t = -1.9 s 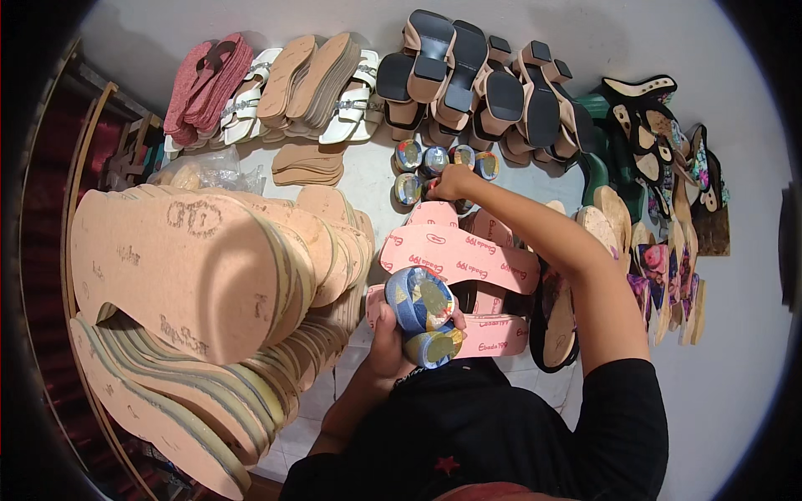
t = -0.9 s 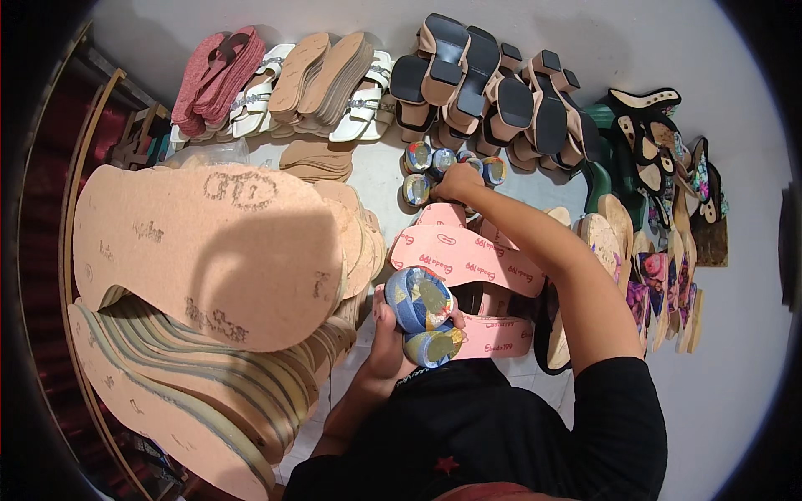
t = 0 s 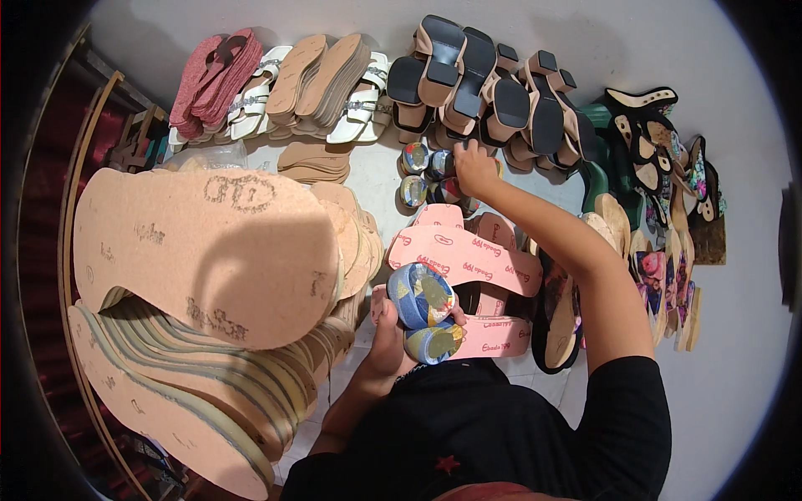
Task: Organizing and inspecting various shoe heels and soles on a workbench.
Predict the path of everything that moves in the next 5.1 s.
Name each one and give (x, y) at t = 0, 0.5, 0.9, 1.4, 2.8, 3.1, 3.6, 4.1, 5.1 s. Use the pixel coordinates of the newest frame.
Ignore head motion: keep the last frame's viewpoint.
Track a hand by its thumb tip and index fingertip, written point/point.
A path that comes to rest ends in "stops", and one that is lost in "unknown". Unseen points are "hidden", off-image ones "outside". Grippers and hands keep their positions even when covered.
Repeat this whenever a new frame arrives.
blue patchwork round heel: (420, 294) (412, 293) (415, 286) (451, 263) (469, 196) stops
blue and yellow patchwork round heel: (432, 343) (423, 340) (428, 337) (452, 326) (426, 314) (429, 318) (439, 278) (512, 192) hidden
left hand: (378, 300)/(439, 289) (367, 297)/(433, 285) (370, 283)/(434, 273) (416, 273)/(461, 263) (391, 289)/(427, 279) (393, 293)/(426, 281) (427, 285)/(418, 256) (461, 280)/(465, 258) (433, 291)/(443, 275)
right hand: (460, 174)/(465, 155) (469, 172)/(467, 152) (471, 164)/(472, 150) (481, 277)/(438, 225) (465, 194)/(472, 200) (463, 193)/(467, 200) (463, 220)/(452, 203) (519, 223)/(513, 177) (505, 222)/(508, 209)

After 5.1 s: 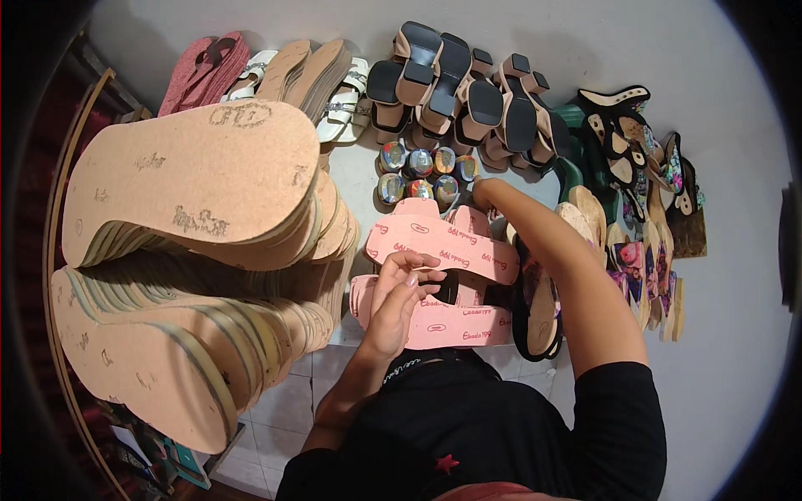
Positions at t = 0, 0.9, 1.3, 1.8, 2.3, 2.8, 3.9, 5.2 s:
round heel with blue, white and red triangles: hidden hidden hidden hidden hidden hidden (670, 231) (654, 219)
left hand: (412, 275)/(421, 260) (397, 271)/(407, 259) (388, 280)/(395, 268) (393, 296)/(402, 284) (587, 400)/(556, 411) (656, 403)/(663, 396) (695, 337)/(694, 336) (689, 323)/(688, 319)
right hand: (483, 220)/(485, 208) (467, 201)/(471, 208) (463, 194)/(467, 203) (458, 179)/(459, 180) (569, 258)/(568, 237) (660, 414)/(662, 399) (660, 245)/(663, 238) (654, 229)/(655, 219)

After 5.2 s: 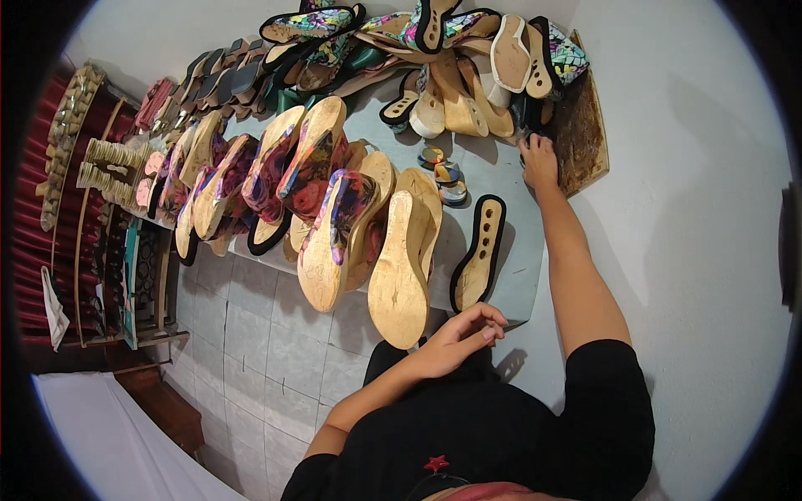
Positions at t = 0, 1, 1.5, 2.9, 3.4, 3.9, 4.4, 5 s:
round heel with blue, white and red triangles: (525, 142) (516, 153) (382, 183) (324, 223) (344, 268) (329, 274) (296, 287) (273, 328)
round heel with blue and green stripes: (452, 193) (452, 193) hidden (362, 174) (360, 183) (358, 192) (296, 232) (276, 266)
round heel with orange and red patchwork: hidden hidden hidden (436, 116) (318, 222) (348, 237) (299, 257) (274, 296)
round heel with orange and brown patchwork: hidden hidden hidden (432, 151) (415, 137) (389, 117) hidden hidden
left hand: (492, 333)/(502, 324) (314, 295)/(335, 280) (336, 179)/(357, 127) (301, 190)/(347, 167) (312, 224)/(362, 198) (300, 222)/(349, 202) (269, 249)/(304, 216) (241, 301)/(270, 259)
right hand: (531, 160)/(527, 141) (521, 172)/(517, 142) (393, 229)/(372, 137) (430, 172)/(425, 101) (319, 270)/(300, 198) (377, 121)/(386, 99) (442, 175)/(426, 147) (440, 165)/(429, 152)

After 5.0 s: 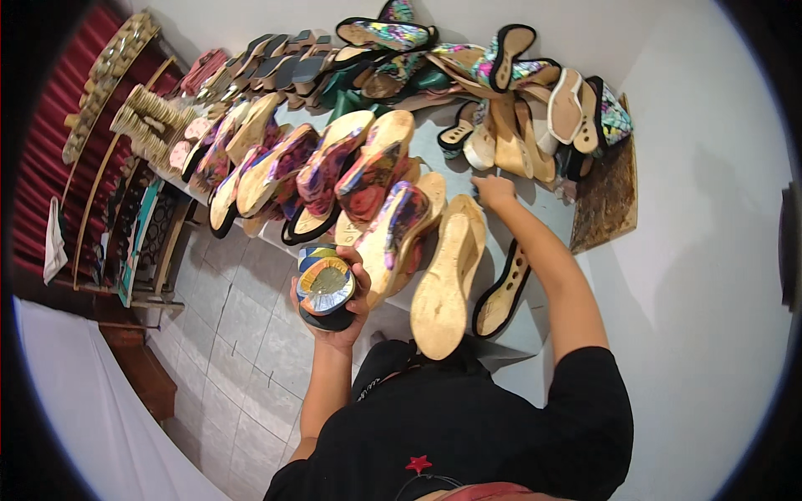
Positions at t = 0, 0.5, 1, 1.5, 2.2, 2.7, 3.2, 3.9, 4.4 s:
round heel with blue, white and red triangles: (326, 316) (226, 332) (167, 303) (139, 231) (152, 163) (157, 149) (166, 148) (174, 142) (173, 142)
round heel with blue and green stripes: (316, 258) (221, 290) (167, 270) (142, 207) (172, 144) (180, 133) (189, 131) stops
round heel with orange and red patchwork: (326, 284) (215, 312) (155, 284) (131, 212) (151, 150) (157, 136) (166, 135) (171, 127) (172, 126)
round heel with orange and brown patchwork: hidden (400, 180) (147, 203) (165, 103) (257, 103) (281, 127) hidden hidden hidden
patchwork round heel with black base: (479, 190) (334, 146) (114, 196) (136, 107) hidden hidden (262, 107) (185, 98) (275, 107)
left hand: (288, 282)/(330, 248) (202, 306)/(228, 284) (152, 286)/(169, 263) (130, 218)/(144, 200) (153, 147)/(170, 139) (159, 132)/(177, 128) (167, 131)/(185, 130) (176, 125)/(187, 123) (174, 126)/(186, 123)
right hand: (483, 195)/(475, 181) (377, 155)/(382, 101) (126, 184)/(135, 156) (151, 95)/(161, 89) (252, 106)/(263, 102) (272, 131)/(284, 133) (266, 108)/(278, 108) (200, 91)/(207, 96) (284, 101)/(290, 106)

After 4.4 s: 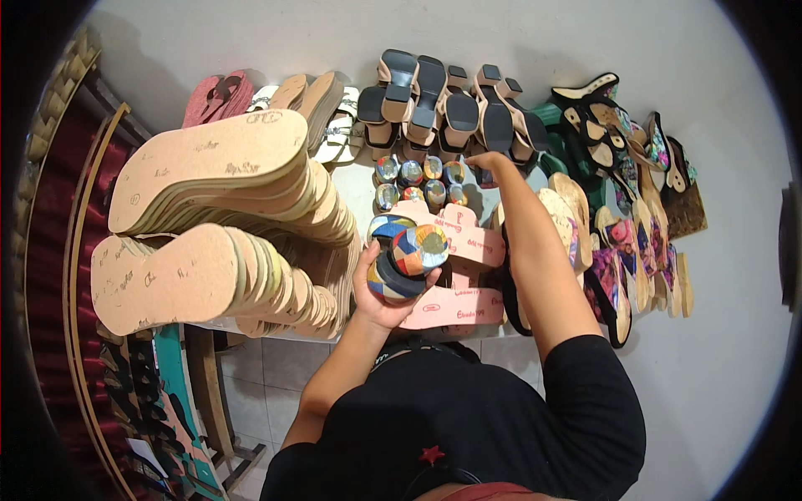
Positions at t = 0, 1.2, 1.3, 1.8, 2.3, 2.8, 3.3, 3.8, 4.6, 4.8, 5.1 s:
round heel with blue, white and red triangles: (393, 281) (407, 265) (420, 263) (426, 266) (413, 264) (412, 269) (410, 269) (424, 266) (434, 253) (432, 250) (425, 251)
round heel with blue and green stripes: (390, 229) (402, 217) (416, 213) (425, 224) (410, 223) (408, 227) (405, 230) (420, 224) (485, 167) (479, 158) (484, 165)
round heel with orange and red patchwork: (420, 248) (434, 234) (449, 231) (484, 161) (481, 148) (473, 178) stops
left hand: (368, 243)/(407, 230) (383, 229)/(422, 216) (399, 222)/(437, 211) (409, 228)/(449, 217) (392, 229)/(434, 220) (390, 236)/(429, 223) (389, 238)/(424, 225) (406, 227)/(440, 222) (417, 224)/(438, 232) (411, 223)/(432, 226) (402, 224)/(425, 225)
right hand: (462, 161)/(468, 166) (460, 137)/(476, 135) (464, 166)/(442, 141) (505, 176)/(483, 140) (484, 145)/(480, 141) (467, 181)/(480, 178) (471, 172)/(475, 163) (445, 154)/(455, 152) (488, 164)/(472, 158) (468, 144)/(469, 153) (474, 157)/(487, 164)

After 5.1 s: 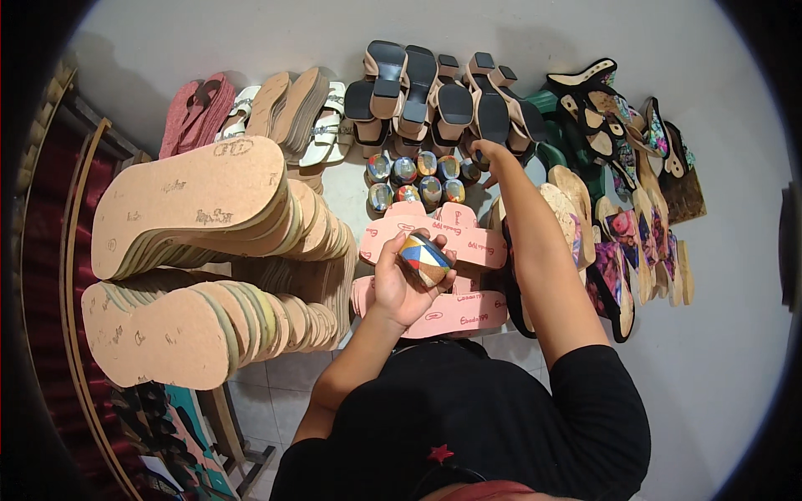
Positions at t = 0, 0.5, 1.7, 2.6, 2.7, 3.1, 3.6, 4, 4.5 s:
round heel with blue, white and red triangles: (425, 261) (419, 258) (417, 260) (418, 244) (420, 243) (410, 241) (417, 235) (443, 222) (479, 173)
round heel with blue and green stripes: (480, 157) (474, 167) (474, 166) (479, 189) (479, 189) (478, 189) (473, 195) stops
left hand: (399, 233)/(423, 233) (390, 231)/(413, 229) (391, 233)/(413, 233) (389, 236)/(421, 219) (386, 235)/(418, 215) (374, 234)/(403, 209) (385, 236)/(414, 217) (426, 223)/(439, 204) (402, 228)/(432, 215)
right hand: (469, 150)/(482, 155) (477, 152)/(479, 161) (476, 149)/(480, 154) (474, 201)/(487, 196) (474, 203)/(488, 196) (472, 194)/(482, 182) (482, 189)/(486, 192) (452, 240)/(437, 202) (478, 182)/(488, 168)

